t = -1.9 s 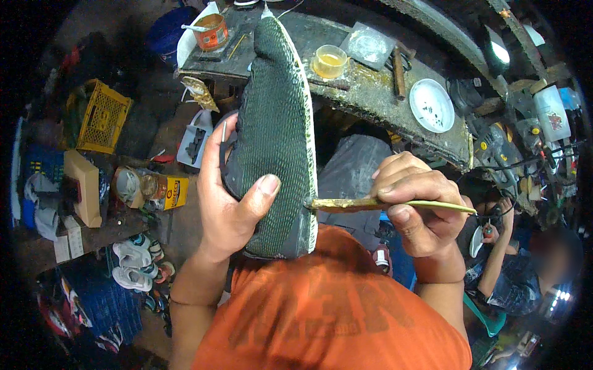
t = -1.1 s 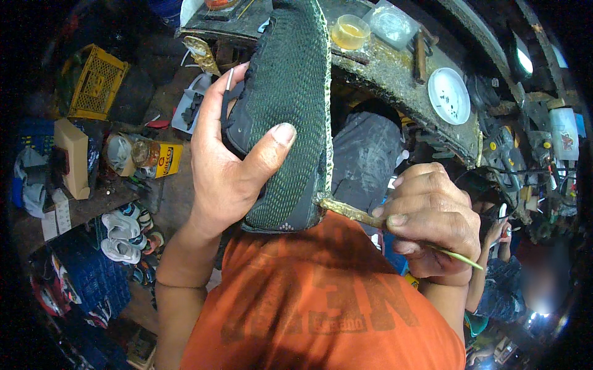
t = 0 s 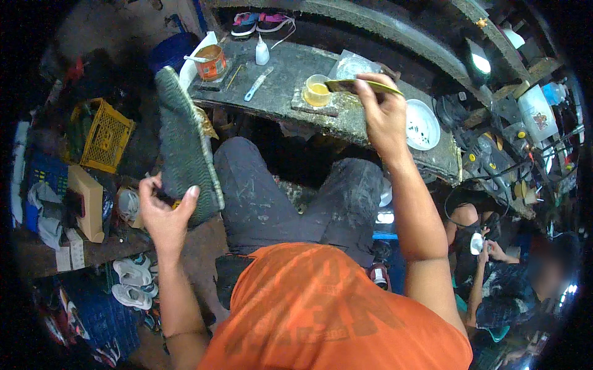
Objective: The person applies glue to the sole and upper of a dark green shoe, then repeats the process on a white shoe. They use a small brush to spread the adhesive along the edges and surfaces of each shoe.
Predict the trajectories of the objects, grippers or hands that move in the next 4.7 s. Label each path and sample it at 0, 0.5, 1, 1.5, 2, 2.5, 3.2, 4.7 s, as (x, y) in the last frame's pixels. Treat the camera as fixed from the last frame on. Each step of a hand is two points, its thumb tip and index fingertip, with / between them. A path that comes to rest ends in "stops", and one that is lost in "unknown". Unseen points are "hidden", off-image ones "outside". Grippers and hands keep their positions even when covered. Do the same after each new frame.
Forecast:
dark green knit shoe with white underside: (187, 153) (162, 189) (155, 213) (167, 199) (153, 225) (158, 234) (248, 175) (269, 194)
yellow-green glue brush: (359, 86) (341, 68) (347, 66) (344, 79) (358, 74) (355, 75) (369, 182) (378, 210)
left hand: (192, 190)/(165, 177) (142, 224)/(132, 209) (140, 206)/(131, 185) (143, 203)/(141, 169) (145, 247)/(118, 204) (148, 247)/(151, 240) (252, 243)/(241, 191) (277, 271)/(256, 221)
right hand: (360, 85)/(357, 80) (337, 64)/(340, 65) (345, 61)/(344, 63) (349, 69)/(346, 71) (359, 69)/(355, 70) (358, 71)/(351, 74) (387, 182)/(380, 158) (372, 217)/(375, 195)

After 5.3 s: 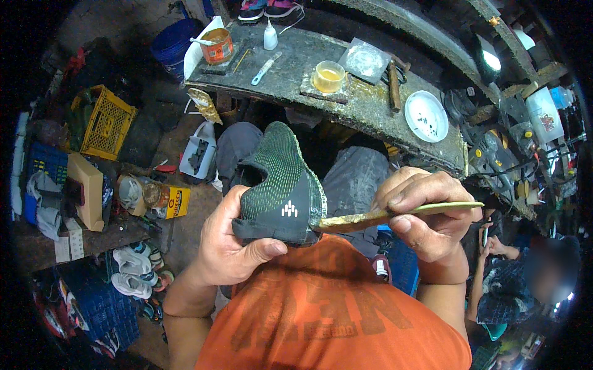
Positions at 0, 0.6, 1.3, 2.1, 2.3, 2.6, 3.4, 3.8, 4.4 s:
dark green knit shoe with white underside: (283, 190) (267, 167) (265, 183) (270, 194) (275, 196) (276, 198) (282, 195) (286, 193) (280, 187)
yellow-green glue brush: (394, 215) (393, 172) (358, 194) (391, 184) (399, 172) (395, 178) (405, 189) (403, 198) (381, 180)
left hand: (290, 247)/(270, 200) (270, 214)/(258, 171) (261, 218)/(256, 178) (279, 244)/(267, 209) (282, 248)/(269, 212) (282, 246)/(268, 206) (279, 218)/(276, 178) (282, 195)/(284, 169) (284, 130)/(289, 139)
right hand: (385, 222)/(391, 206) (416, 181)/(412, 147) (362, 219)/(376, 190) (401, 182)/(400, 159) (408, 175)/(405, 152) (405, 179)/(399, 158) (394, 200)/(406, 179) (387, 213)/(402, 196) (379, 210)/(396, 191)

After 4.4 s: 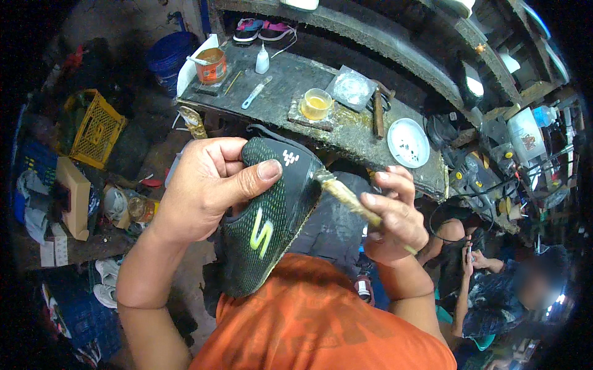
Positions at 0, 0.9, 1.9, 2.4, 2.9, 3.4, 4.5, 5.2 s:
dark green knit shoe with white underside: (271, 215) (273, 224) (273, 218) (275, 215) (247, 155) (221, 171) (253, 202) (254, 210)
yellow-green glue brush: (363, 209) (394, 181) (383, 217) (375, 231) (388, 113) (340, 83) (351, 166) (358, 174)
left hand: (276, 163)/(279, 170) (290, 187)/(288, 182) (300, 167)/(291, 177) (301, 161)/(293, 174) (238, 154)/(242, 135) (211, 170)/(209, 147) (256, 159)/(257, 135) (265, 171)/(263, 144)
right hand: (360, 236)/(376, 219) (394, 186)/(393, 165) (370, 227)/(381, 209) (357, 244)/(365, 229) (384, 117)/(382, 107) (338, 82)/(338, 81) (353, 173)/(356, 152) (359, 179)/(355, 159)

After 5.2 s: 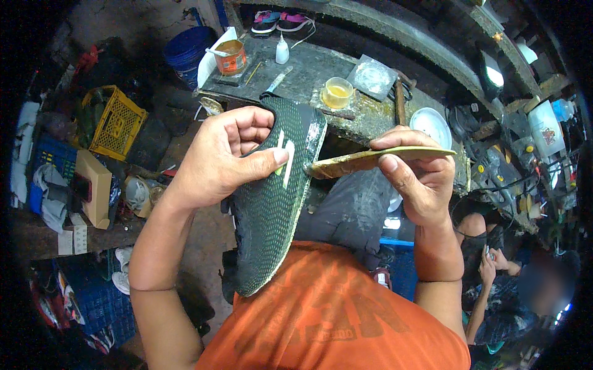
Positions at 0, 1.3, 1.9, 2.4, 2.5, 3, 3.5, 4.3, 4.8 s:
dark green knit shoe with white underside: (274, 194) (276, 195) (286, 186) (285, 189) (285, 188) (281, 189) (283, 184) (258, 166) (251, 144)
yellow-green glue brush: (378, 159) (372, 177) (369, 163) (400, 165) (396, 157) (387, 174) (385, 196) (374, 79) (370, 71)
left hand: (286, 155)/(284, 130) (289, 151)/(287, 131) (286, 134)/(288, 109) (289, 144)/(287, 115) (291, 146)/(286, 116) (284, 142)/(283, 115) (279, 133)/(279, 108) (228, 143)/(228, 101) (224, 139)/(210, 105)
right hand: (379, 164)/(375, 144) (371, 185)/(367, 166) (383, 177)/(386, 152) (402, 169)/(399, 147) (401, 164)/(394, 142) (389, 179)/(382, 158) (387, 196)/(379, 176) (367, 78)/(367, 71) (366, 71)/(364, 69)

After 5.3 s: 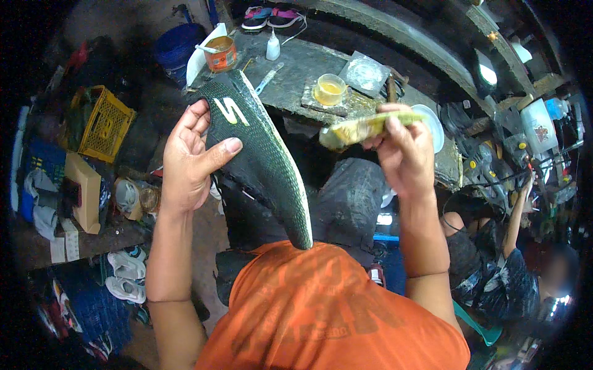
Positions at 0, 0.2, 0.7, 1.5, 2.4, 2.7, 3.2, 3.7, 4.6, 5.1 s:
dark green knit shoe with white underside: (258, 157) (266, 166) (273, 182) (281, 182) (282, 183) (284, 181) (287, 176) (287, 178) (284, 182) (285, 187)
yellow-green glue brush: (372, 126) (372, 167) (388, 162) (399, 186) (409, 219) (407, 221) (414, 232) (430, 244) (423, 266) (422, 242)
left hand: (240, 143)/(220, 98) (246, 157)/(227, 97) (261, 190)/(232, 105) (262, 176)/(240, 102) (253, 148)/(245, 106) (247, 141)/(245, 112) (241, 131)/(245, 114) (242, 134)/(247, 119) (242, 141)/(246, 126) (251, 150)/(250, 123)
right hand: (393, 124)/(376, 109) (395, 161)/(380, 140) (406, 164)/(392, 137) (410, 183)/(392, 163) (413, 227)/(410, 208) (410, 231)/(412, 211) (415, 248)/(421, 224) (450, 258)/(435, 250) (428, 289)/(415, 269) (417, 265)/(412, 243)

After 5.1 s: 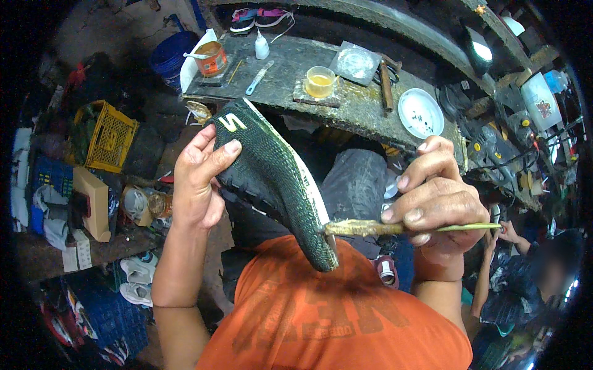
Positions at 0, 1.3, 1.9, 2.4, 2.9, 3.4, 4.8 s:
dark green knit shoe with white underside: (273, 180) (272, 182) (268, 174) (270, 175) (277, 169) (222, 173) (299, 169)
yellow-green glue brush: (408, 228) (409, 205) (416, 201) (402, 172) (386, 95) (407, 133) (349, 200)
left hand: (236, 147)/(236, 121) (243, 171)/(221, 123) (245, 182)/(212, 119) (257, 194)/(212, 123) (267, 199)/(221, 126) (182, 114)/(217, 98) (309, 105)/(329, 112)
right hand: (402, 252)/(398, 229) (394, 223)/(406, 192) (408, 225)/(409, 189) (385, 184)/(395, 153) (372, 101)/(378, 74) (420, 122)/(402, 117) (351, 207)/(341, 152)

